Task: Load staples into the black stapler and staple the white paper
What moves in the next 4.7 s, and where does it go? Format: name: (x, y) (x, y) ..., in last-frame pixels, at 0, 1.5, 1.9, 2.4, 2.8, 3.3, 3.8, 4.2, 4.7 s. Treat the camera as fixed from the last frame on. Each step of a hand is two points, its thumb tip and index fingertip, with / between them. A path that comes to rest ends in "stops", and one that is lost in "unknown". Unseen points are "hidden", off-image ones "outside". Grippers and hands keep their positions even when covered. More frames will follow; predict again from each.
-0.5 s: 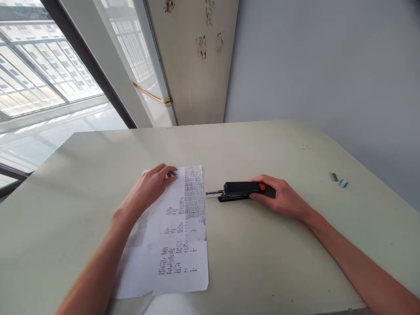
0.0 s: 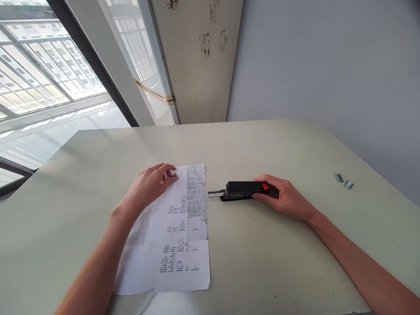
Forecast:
silver staple strip: (174, 175) (176, 174) (173, 176) (180, 178) (186, 179) (194, 181) (217, 193) stops
left hand: (198, 173)/(198, 170) (197, 176)/(203, 169) (196, 171)/(195, 169) (196, 170)/(198, 172) (197, 169)/(197, 170) (215, 178)/(215, 177) (236, 191)/(239, 190) stops

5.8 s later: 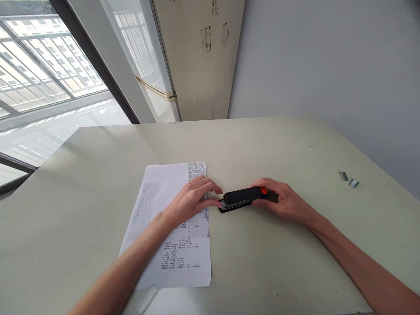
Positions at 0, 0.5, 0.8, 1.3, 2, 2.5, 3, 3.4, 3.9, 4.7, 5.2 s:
black stapler with red button: (247, 197) (245, 201) (244, 202) (243, 204) (245, 211) (245, 214) (235, 222) (229, 223) (232, 223) (236, 222) (233, 224)
white printed paper: (170, 225) (170, 225) (170, 225) (167, 241) (173, 236) (180, 238) (183, 239) (183, 239) (179, 240) stops
left hand: (245, 201)/(243, 193) (247, 205)/(240, 193) (218, 205)/(219, 198) outside/(204, 253) (194, 283)/(217, 250) (226, 292)/(238, 239) (239, 267)/(251, 227) (242, 264)/(252, 225) stops
right hand: (273, 196)/(269, 190) (271, 201)/(266, 193) (272, 202)/(266, 193) (272, 205)/(266, 194) (273, 216)/(267, 202) (276, 199)/(265, 192) (233, 188)/(228, 183) (228, 193)/(228, 185) (232, 193)/(229, 182) (238, 191)/(231, 182) (237, 192)/(230, 184)

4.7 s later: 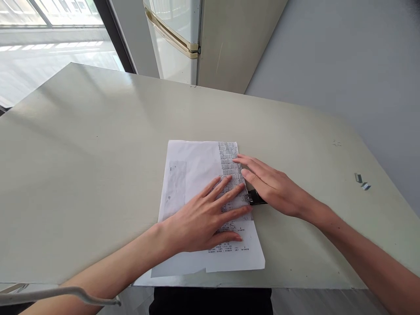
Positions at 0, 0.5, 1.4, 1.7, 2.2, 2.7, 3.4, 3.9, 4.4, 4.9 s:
black stapler with red button: (257, 198) (252, 199) (253, 197) (261, 196) (281, 184) (286, 180) (311, 162) (293, 158) (238, 154) (235, 157)
white printed paper: (207, 206) (207, 206) (207, 206) (207, 206) (196, 207) (199, 194) (301, 157) (309, 168) stops
left hand: (263, 236)/(274, 204) (264, 234)/(275, 202) (263, 233)/(273, 203) (256, 231)/(272, 203) (200, 200)/(213, 171) (190, 196)/(199, 166) (293, 159)/(297, 144) (280, 151)/(277, 147) (248, 159)/(243, 149) (244, 159)/(241, 156)
right hand: (266, 166)/(253, 157) (263, 168)/(251, 159) (268, 165)/(257, 151) (286, 196)/(277, 179) (311, 190)/(308, 178) (316, 188)/(316, 179) (344, 177)/(348, 169) (329, 171)/(330, 163) (268, 160)/(269, 151) (282, 151)/(267, 150)

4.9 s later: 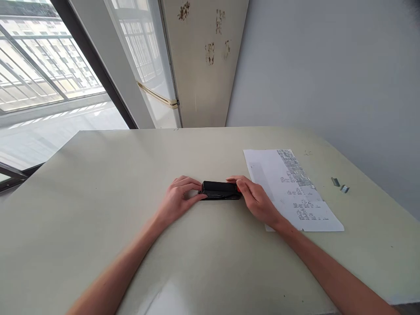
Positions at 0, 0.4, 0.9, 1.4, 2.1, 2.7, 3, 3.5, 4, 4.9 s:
black stapler with red button: (220, 190) (221, 190) (221, 190) (221, 190) (208, 205) (220, 194) (226, 188) (217, 176) (185, 155) (182, 144)
silver staple strip: hidden hidden (191, 191) (190, 193) (182, 193) (180, 192) (177, 191) (184, 196) (172, 193) (304, 179)
left hand: (229, 190)/(227, 188) (228, 191)/(226, 187) (222, 192)/(221, 187) (218, 189)/(216, 175) (203, 176)/(214, 169) (208, 175)/(212, 179) (213, 179)/(215, 168) (217, 184)/(220, 175) (189, 170)/(202, 165) (208, 172)/(223, 171)
right hand: (258, 179)/(248, 178) (259, 176)/(251, 175) (260, 176)/(250, 179) (250, 190)/(248, 182) (244, 207)/(230, 212) (259, 197)/(246, 201) (267, 189)/(258, 187) (241, 175)/(244, 167) (208, 152)/(214, 145) (334, 181)/(335, 177)

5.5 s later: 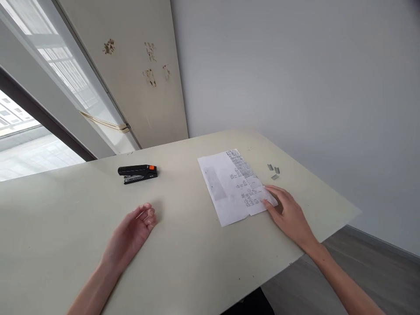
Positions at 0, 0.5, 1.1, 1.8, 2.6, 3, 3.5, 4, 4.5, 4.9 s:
white printed paper: (234, 185) (233, 185) (232, 192) (184, 235) (145, 261) (135, 280) stops
left hand: (164, 206)/(165, 203) (150, 207)/(150, 204) (147, 209)/(147, 206) (161, 212)/(164, 212) (168, 235)/(168, 210) (169, 236)/(170, 213) (170, 238)/(172, 217) (168, 238)/(171, 221) stops
right hand: (287, 196)/(286, 184) (281, 204)/(277, 185) (282, 206)/(277, 188) (250, 246)/(244, 220) (284, 174)/(300, 160) (261, 167)/(262, 159) (209, 169)/(204, 166) (190, 163)/(188, 168) (186, 160)/(182, 172) (216, 162)/(213, 169)

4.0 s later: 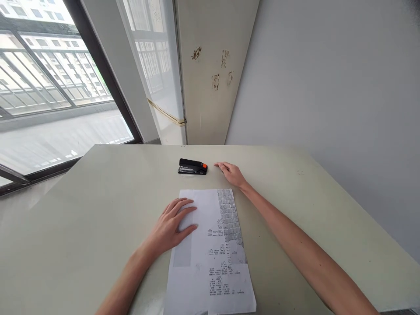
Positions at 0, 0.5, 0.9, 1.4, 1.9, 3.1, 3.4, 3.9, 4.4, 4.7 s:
black stapler with red button: (192, 166) (192, 166) (192, 166) (192, 166) (192, 166) (264, 205) stops
white printed paper: (209, 249) (209, 249) (209, 249) (210, 243) (204, 238) (204, 233) stops
left hand: (217, 220)/(219, 206) (216, 219)/(219, 206) (216, 220)/(218, 206) (215, 216)/(216, 201) (213, 203)/(212, 191) (286, 207)/(282, 200) (288, 209)/(283, 200) (277, 208)/(268, 206) (267, 208)/(258, 205) (245, 180)/(245, 178)
right hand: (241, 160)/(236, 163) (241, 157)/(232, 165) (269, 167)/(261, 172) (295, 192)/(287, 195) (295, 192)/(286, 196) (305, 185)/(295, 186) (301, 186)/(292, 187) (301, 187)/(291, 188) (297, 192)/(287, 203) (297, 191)/(287, 203)

